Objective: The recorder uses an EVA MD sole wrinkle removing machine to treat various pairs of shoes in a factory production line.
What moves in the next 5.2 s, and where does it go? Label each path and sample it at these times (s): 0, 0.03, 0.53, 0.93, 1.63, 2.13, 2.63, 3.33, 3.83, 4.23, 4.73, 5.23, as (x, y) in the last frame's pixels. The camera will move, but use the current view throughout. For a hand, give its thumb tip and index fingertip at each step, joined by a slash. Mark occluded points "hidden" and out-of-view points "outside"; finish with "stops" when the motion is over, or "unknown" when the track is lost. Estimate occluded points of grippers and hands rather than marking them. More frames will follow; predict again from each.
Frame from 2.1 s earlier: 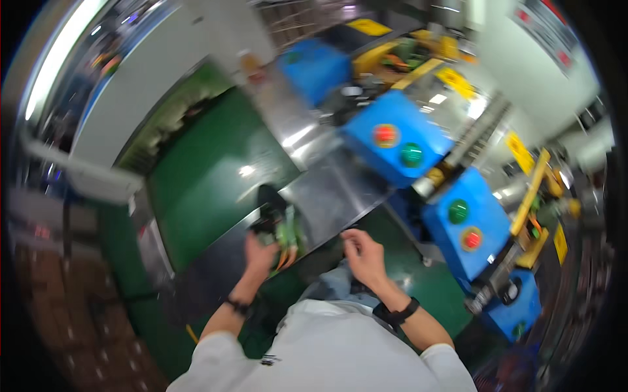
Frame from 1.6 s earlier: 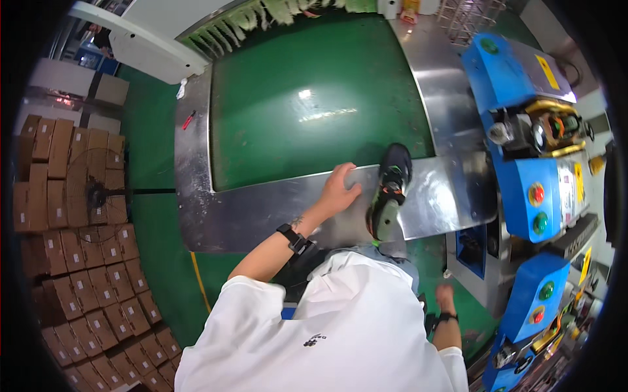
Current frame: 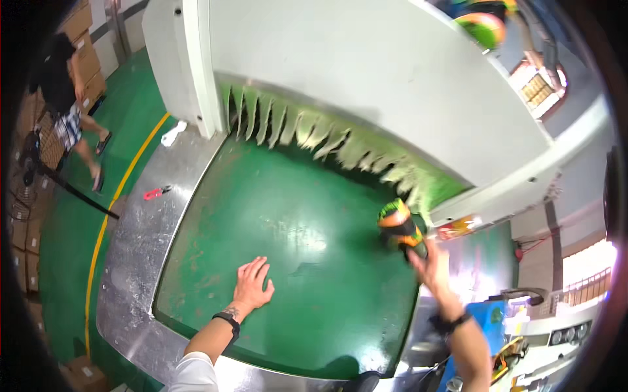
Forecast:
black sneaker with green and orange trim: (361, 384) (361, 384) (361, 384) (361, 384) (361, 384) (361, 384) (361, 384) (361, 384) (361, 384) (361, 384) (355, 388) outside
black sneaker with green and orange trim: (402, 228) (405, 249) outside outside outside (517, 370) (507, 355) (513, 358) (513, 358) (513, 358) hidden hidden
black sneaker with green and orange trim: (513, 366) (513, 366) (513, 366) (513, 366) (511, 355) (510, 314) (374, 334) (419, 376) outside outside (329, 391) outside
left hand: (269, 282)/(268, 265) (267, 281)/(266, 265) outside outside (506, 353)/(511, 345) (478, 321)/(479, 310) (327, 357)/(327, 355) (385, 384)/(384, 371) outside outside outside/(301, 377) outside
right hand: (415, 252)/(422, 241) (416, 268)/(426, 258) outside outside outside (512, 378)/(510, 374) (508, 355)/(508, 359) outside outside outside outside outside

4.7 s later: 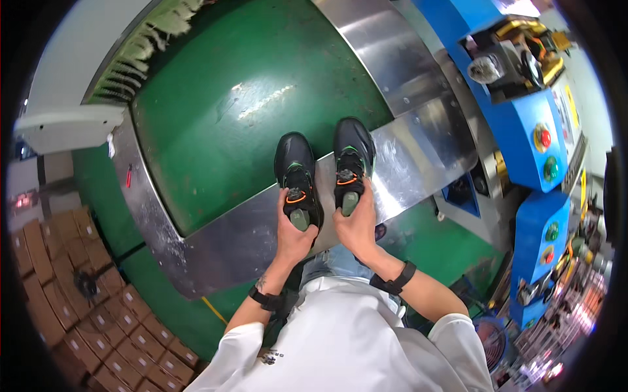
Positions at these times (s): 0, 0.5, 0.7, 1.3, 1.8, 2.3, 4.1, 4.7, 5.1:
black sneaker with green and orange trim: (352, 165) (421, 296) outside outside outside hidden hidden hidden hidden
black sneaker with green and orange trim: (297, 181) (380, 256) (429, 365) outside outside hidden hidden hidden hidden
black sneaker with green and orange trim: hidden hidden hidden hidden hidden hidden (291, 154) (530, 216) (550, 174)
left hand: (311, 226)/(285, 190) (317, 238)/(327, 201) (386, 336)/(413, 297) outside (365, 383)/(377, 385) (262, 160)/(259, 137) (229, 123)/(274, 146) (471, 248)/(483, 189) (517, 220)/(515, 161)
right hand: (341, 208)/(366, 180) (388, 315)/(414, 285) outside/(396, 384) outside outside (378, 280)/(378, 265) (375, 192)/(364, 159) (511, 341)/(550, 244) (545, 272)/(558, 219)

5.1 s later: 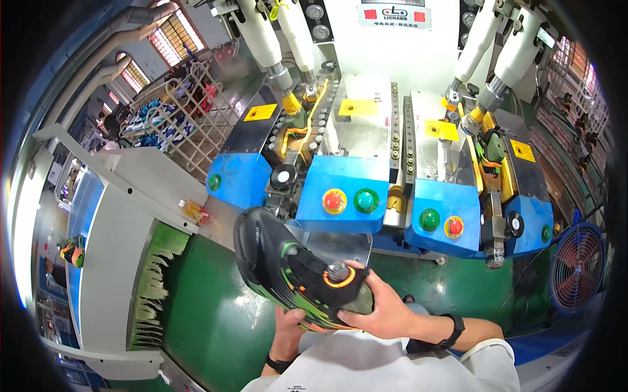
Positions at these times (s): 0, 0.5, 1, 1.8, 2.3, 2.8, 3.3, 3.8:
black sneaker with green and orange trim: (299, 272) (299, 267) (317, 287) (307, 297) (307, 296) (314, 293) (311, 286) (315, 288)
left hand: (297, 312)/(303, 274) (281, 293)/(295, 264) (274, 297)/(295, 268) (256, 305)/(285, 270) (259, 299)/(283, 270) (259, 312)/(292, 280) (271, 307)/(294, 270) (263, 275)/(294, 247)
right hand: (339, 314)/(344, 270) (350, 317)/(351, 270) (387, 331)/(380, 296) (393, 356)/(389, 299) (390, 356)/(376, 310) (393, 352)/(386, 301) (392, 351)/(387, 296) (390, 344)/(387, 294)

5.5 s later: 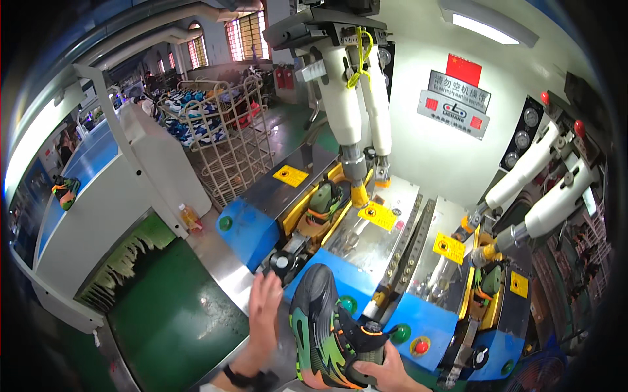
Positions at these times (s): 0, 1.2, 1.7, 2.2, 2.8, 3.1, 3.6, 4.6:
black sneaker with green and orange trim: (325, 201) (192, 298) (231, 324) (227, 303) (328, 370) outside outside outside
black sneaker with green and orange trim: (332, 331) (324, 209) (332, 209) (316, 197) stops
left hand: (277, 293)/(263, 273) (175, 320)/(176, 318) (215, 349)/(219, 343) (210, 334)/(211, 318) outside/(291, 390) outside outside outside
right hand: (357, 365)/(361, 338) (334, 198)/(340, 199) (331, 196)/(348, 192) (327, 310)/(341, 277) (351, 363)/(342, 333) outside/(370, 367) outside outside

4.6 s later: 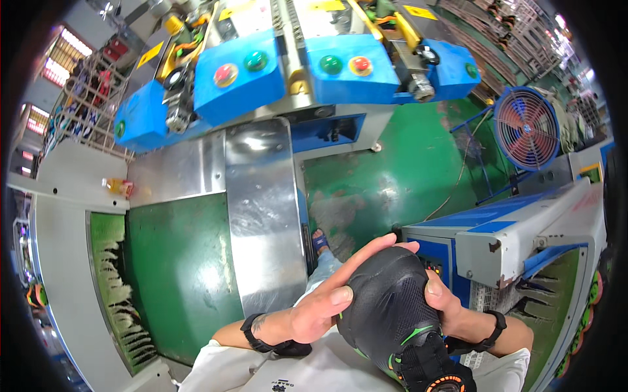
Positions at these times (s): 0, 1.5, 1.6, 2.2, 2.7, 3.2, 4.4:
black sneaker with green and orange trim: (397, 318) (367, 340) (367, 340) (358, 338) (357, 340) (367, 353) (392, 351)
left hand: (350, 290)/(394, 231) (312, 318)/(382, 268) (311, 323)/(381, 266) (302, 315)/(370, 267) (300, 322)/(366, 278) (297, 329)/(374, 294) (336, 319)/(370, 299)
right hand: (426, 287)/(373, 278) (396, 314)/(353, 308) (397, 315)/(352, 309) (382, 319)/(349, 304) (375, 326)/(351, 296) (362, 357)/(363, 302) (357, 356)/(368, 317)

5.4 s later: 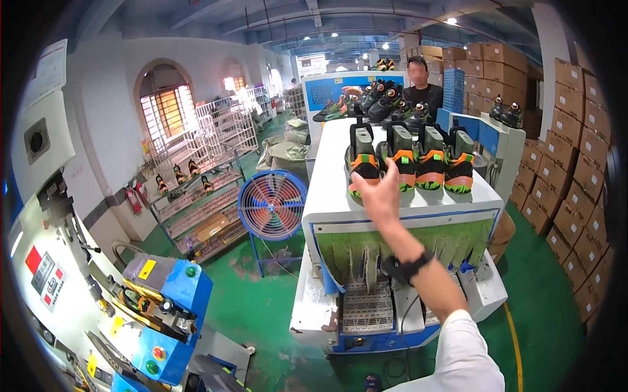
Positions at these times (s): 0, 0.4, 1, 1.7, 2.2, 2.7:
black sneaker with green and orange trim: (216, 376) (237, 363) (355, 345) (360, 289) stops
black sneaker with green and orange trim: (363, 162) (383, 174) (460, 291) (430, 276) stops
left hand: outside outside (321, 367)/(326, 349) (360, 338)/(348, 311) (209, 336)/(196, 314) (197, 208)/(188, 192)
right hand: (357, 175)/(388, 160) (383, 173)/(381, 169) (449, 315)/(466, 296) (386, 349)/(393, 330) (262, 328)/(258, 324) (291, 303)/(293, 299)

